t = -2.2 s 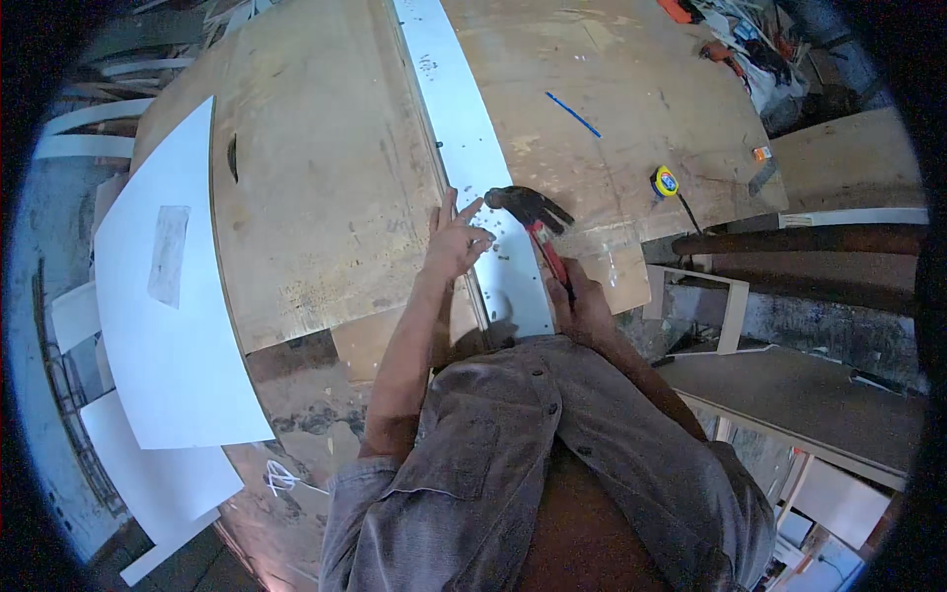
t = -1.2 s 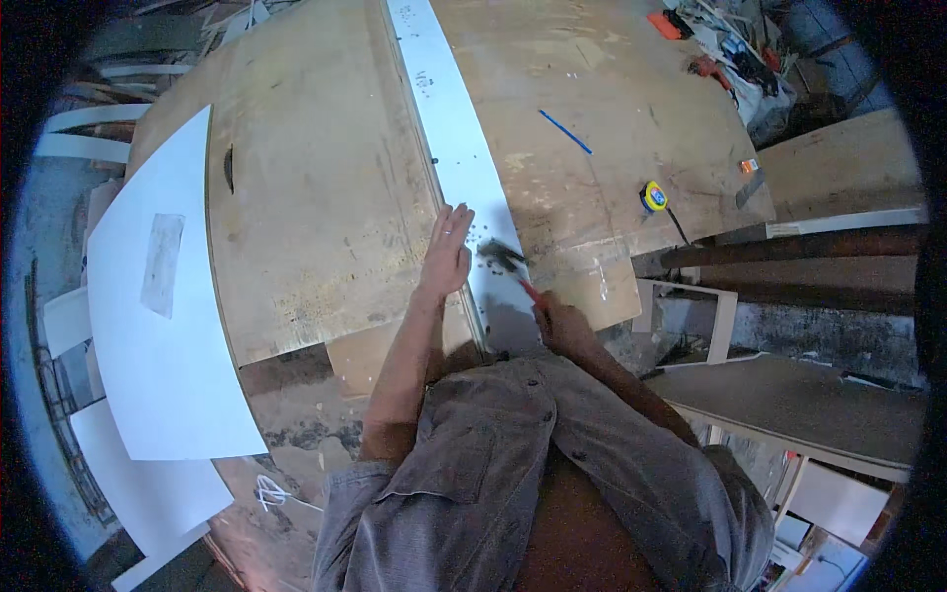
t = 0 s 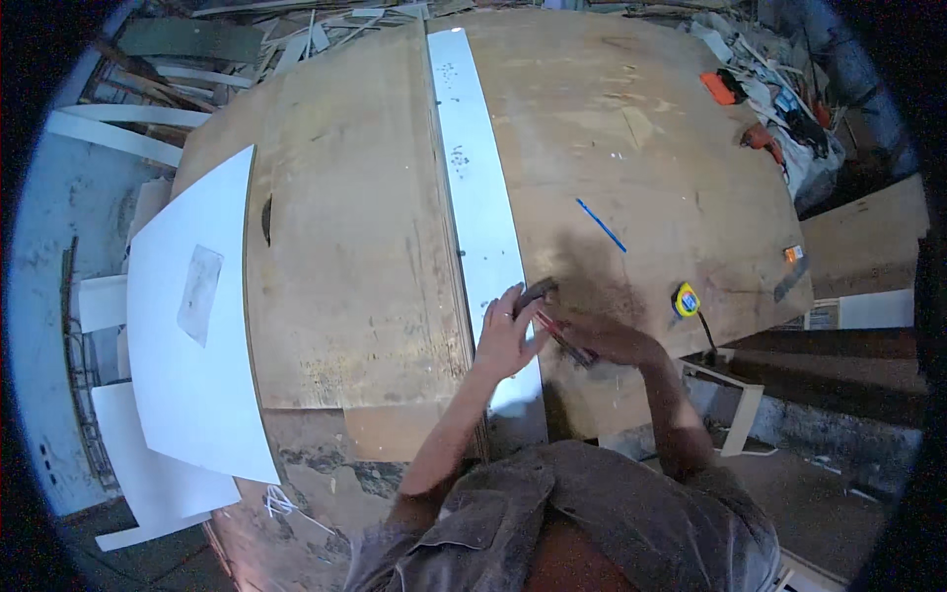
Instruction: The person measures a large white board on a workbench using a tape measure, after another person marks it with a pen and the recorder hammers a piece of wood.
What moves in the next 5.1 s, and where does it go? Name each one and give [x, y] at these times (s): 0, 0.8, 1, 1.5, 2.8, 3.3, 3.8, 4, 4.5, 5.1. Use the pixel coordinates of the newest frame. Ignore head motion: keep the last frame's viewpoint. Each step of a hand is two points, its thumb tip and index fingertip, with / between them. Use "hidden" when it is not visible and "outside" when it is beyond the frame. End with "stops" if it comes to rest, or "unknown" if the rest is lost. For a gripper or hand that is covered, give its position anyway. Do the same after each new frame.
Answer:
claw hammer with red handle: [550, 324] [493, 166] [475, 151] [479, 169] [569, 326] [490, 140] [523, 211] [519, 209] [506, 174] [484, 148]
left hand: [538, 332]/[535, 299] [470, 197]/[454, 163] [468, 195]/[454, 157] [474, 189]/[456, 154] [452, 148]/[449, 144] [457, 149]/[455, 146] [462, 170]/[458, 163] [460, 174]/[455, 168] [451, 150]/[449, 146] [459, 148]/[454, 144]
right hand: [560, 334]/[550, 311] [476, 100]/[478, 118] [455, 88]/[457, 104] [487, 132]/[497, 146] [567, 344]/[564, 339] [490, 157]/[496, 150] [522, 223]/[523, 218] [518, 222]/[517, 218] [504, 193]/[507, 187] [486, 162]/[489, 148]

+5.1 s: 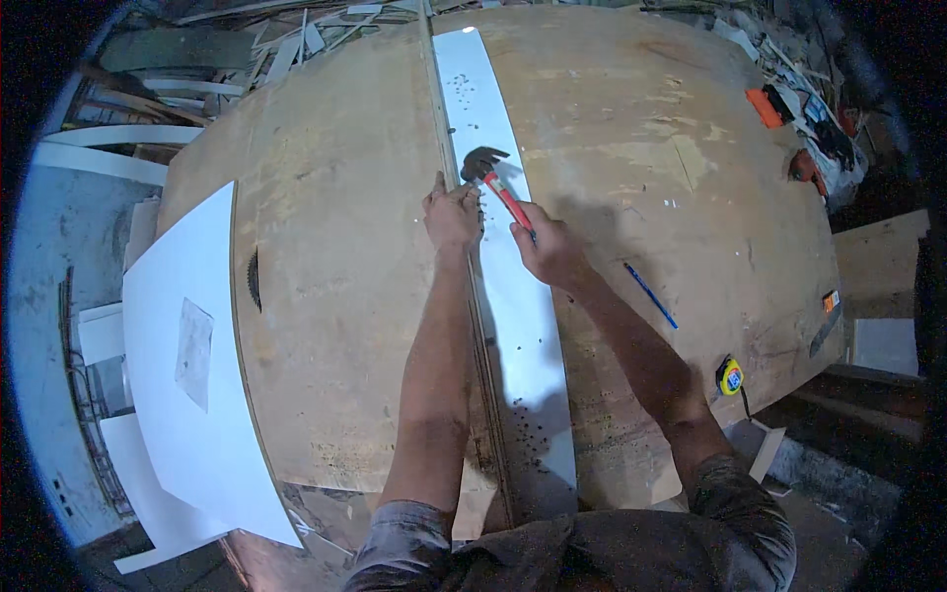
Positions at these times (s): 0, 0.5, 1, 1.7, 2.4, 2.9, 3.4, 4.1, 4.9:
claw hammer with red handle: [512, 204] [513, 205] [520, 201] [518, 203] [502, 205] [534, 227] [507, 202] [570, 274] [651, 394]
left hand: [476, 192]/[469, 185] [476, 194]/[473, 192] [484, 193]/[479, 185] [481, 192]/[479, 185] [474, 206]/[432, 172] [482, 194]/[455, 193] [482, 191]/[455, 189] [478, 194]/[449, 187] [509, 515]/[484, 504]
right hand: [516, 225]/[518, 203] [515, 225]/[519, 209] [524, 223]/[528, 206] [524, 222]/[528, 209] [516, 226]/[518, 209] [532, 249]/[534, 237] [519, 227]/[522, 210] [572, 284]/[571, 272] [664, 418]/[655, 404]

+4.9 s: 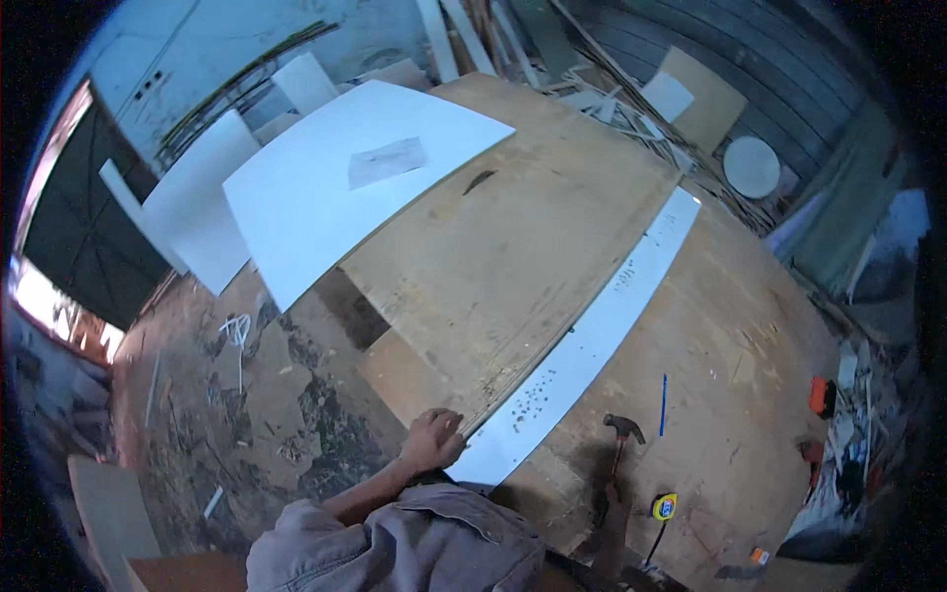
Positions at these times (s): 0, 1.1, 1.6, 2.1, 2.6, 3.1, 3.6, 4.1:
claw hammer with red handle: [616, 462] [621, 452] [612, 457] [662, 469] [671, 435] [685, 322] [688, 304] [687, 391]
long white saw fence with wooden crosspiece: [596, 334] [575, 340] [551, 360] [524, 384] [528, 385] [573, 378] [563, 385] [587, 365]
left hand: [463, 435]/[457, 412] [525, 496]/[527, 490] [451, 531]/[455, 533] [384, 535]/[392, 542] [362, 502]/[345, 496] [616, 369]/[621, 335] [627, 375]/[632, 338] [626, 392]/[633, 381]
right hand: [609, 484]/[610, 475] [616, 477]/[615, 475] [605, 490]/[604, 482] [684, 482]/[686, 472] [698, 387]/[691, 392] [714, 271]/[706, 279] [722, 272]/[719, 284] [725, 382]/[710, 398]

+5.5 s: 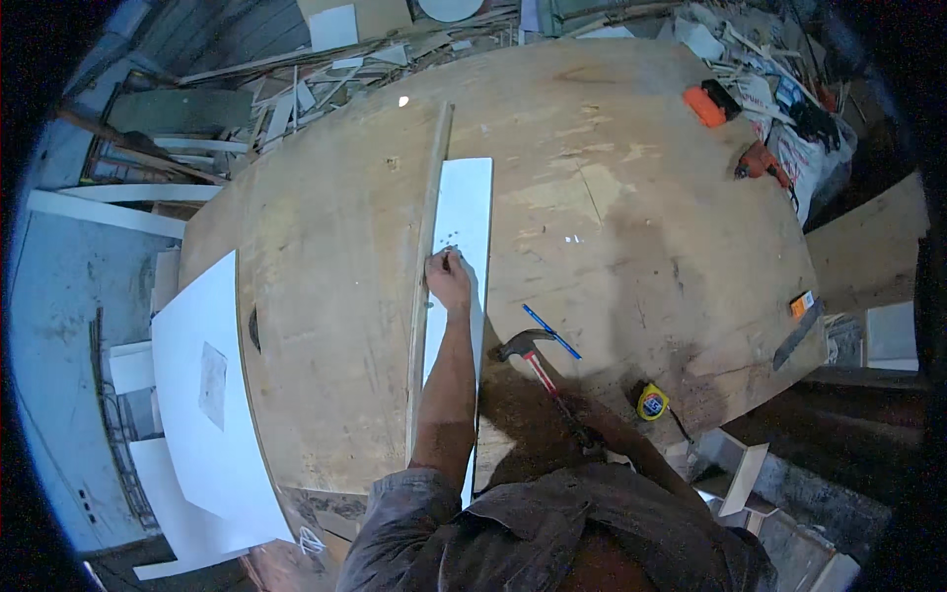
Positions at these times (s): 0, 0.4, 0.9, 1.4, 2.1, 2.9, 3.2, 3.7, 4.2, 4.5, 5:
claw hammer with red handle: [546, 380] [537, 326] [478, 256] [485, 255] [484, 256] [480, 261] [484, 262] [601, 258] [613, 305] stops
long white saw fence with wooden crosspiece: [448, 377] [448, 377] [448, 377] [448, 377] [448, 377] [448, 377] [448, 377] [448, 377] [458, 381] [461, 367] [466, 387]
left hand: [449, 253]/[447, 250] [449, 253]/[447, 251] [455, 253]/[453, 250] [459, 254]/[456, 249] [459, 255]/[456, 251] [456, 254]/[454, 249] [455, 258]/[455, 256] [449, 354]/[447, 340] [446, 562]/[446, 565] [455, 546]/[460, 546] [450, 532]/[454, 529]
right hand: [571, 417]/[557, 399] [540, 355]/[537, 346] [501, 281]/[501, 265] [508, 275]/[509, 256] [511, 274]/[515, 257] [503, 283]/[509, 267] [501, 291]/[505, 275] [630, 266]/[633, 253] [547, 401]/[540, 395] [555, 459]/[545, 454] [486, 445]/[488, 428]

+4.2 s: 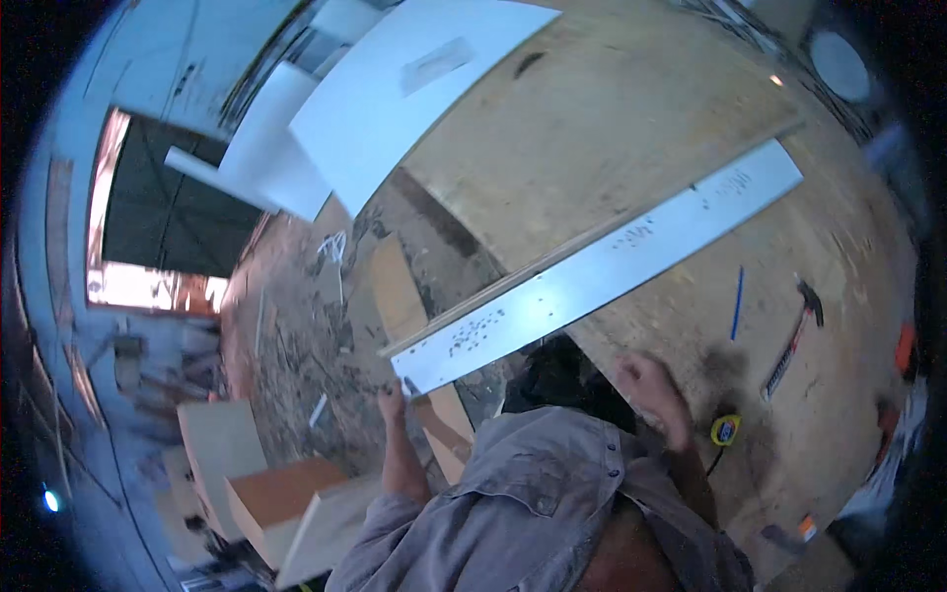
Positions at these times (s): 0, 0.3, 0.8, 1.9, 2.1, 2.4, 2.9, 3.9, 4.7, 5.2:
long white saw fence with wooden crosspiece: [586, 278] [608, 272] [602, 285] [617, 250] [600, 231] [601, 225] [600, 234] [554, 231] [518, 213] [617, 223]
yellow tape measure: [725, 431] [725, 431] [725, 431] [725, 431] [725, 431] [725, 431] [725, 431] [557, 376] [329, 231] [336, 113]
left hand: [408, 367]/[403, 369] [431, 366]/[430, 371] [443, 354]/[445, 355] [460, 372]/[473, 368] [394, 325]/[405, 322] [417, 295]/[417, 301] [409, 295]/[410, 309] [403, 300]/[414, 289] [385, 279]/[414, 257] [375, 143]/[380, 142]
right hand: [631, 367]/[631, 358] [574, 407]/[572, 394] [552, 336]/[566, 329] [538, 471]/[547, 459] [541, 462]/[536, 457] [542, 472]/[541, 464] [555, 476]/[552, 467] [589, 381]/[614, 378] [396, 261]/[405, 253] [544, 201]/[566, 202]

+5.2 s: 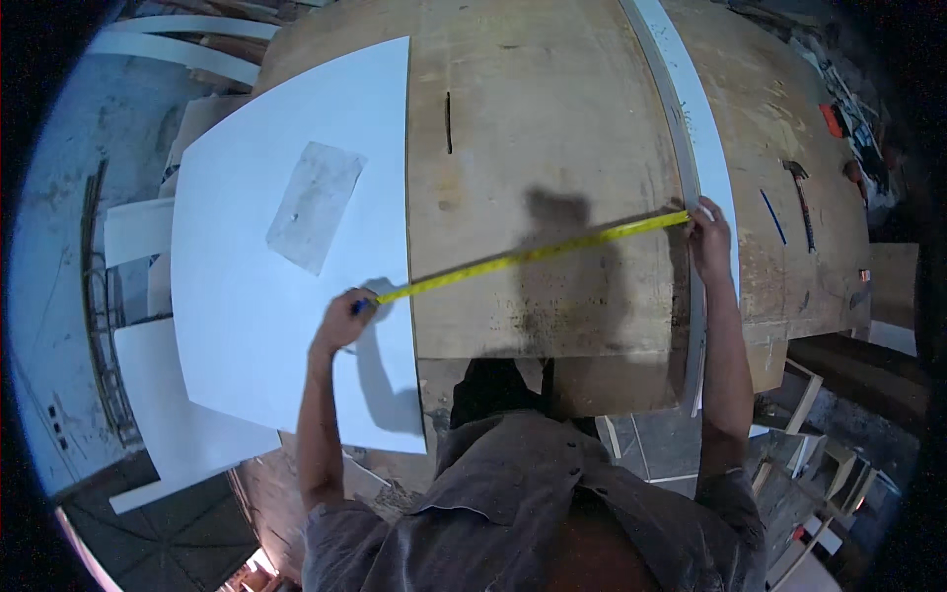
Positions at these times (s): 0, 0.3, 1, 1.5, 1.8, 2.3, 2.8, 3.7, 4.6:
long white saw fence with wooden crosspiece: [712, 185] [711, 164] [711, 164] [711, 164] [711, 164] [711, 164] [711, 167] [733, 180] [729, 177]
yellow tape measure: [363, 305] [335, 217] [378, 169] [372, 168] [374, 168] [371, 168] [366, 156] [372, 152] [374, 154]
left hand: [370, 308]/[373, 302] [348, 219]/[345, 222] [394, 167]/[391, 173] [379, 163]/[378, 171] [379, 166]/[376, 172] [379, 168]/[376, 169] [375, 169]/[373, 171] [384, 163]/[381, 166] [385, 164]/[379, 166]
right hand: [683, 210]/[684, 197] [647, 176]/[658, 156] [588, 164]/[603, 141] [605, 162]/[621, 141] [605, 161]/[621, 141] [604, 160]/[620, 141] [671, 188]/[701, 178] [710, 233]/[728, 234] [705, 223]/[723, 223]

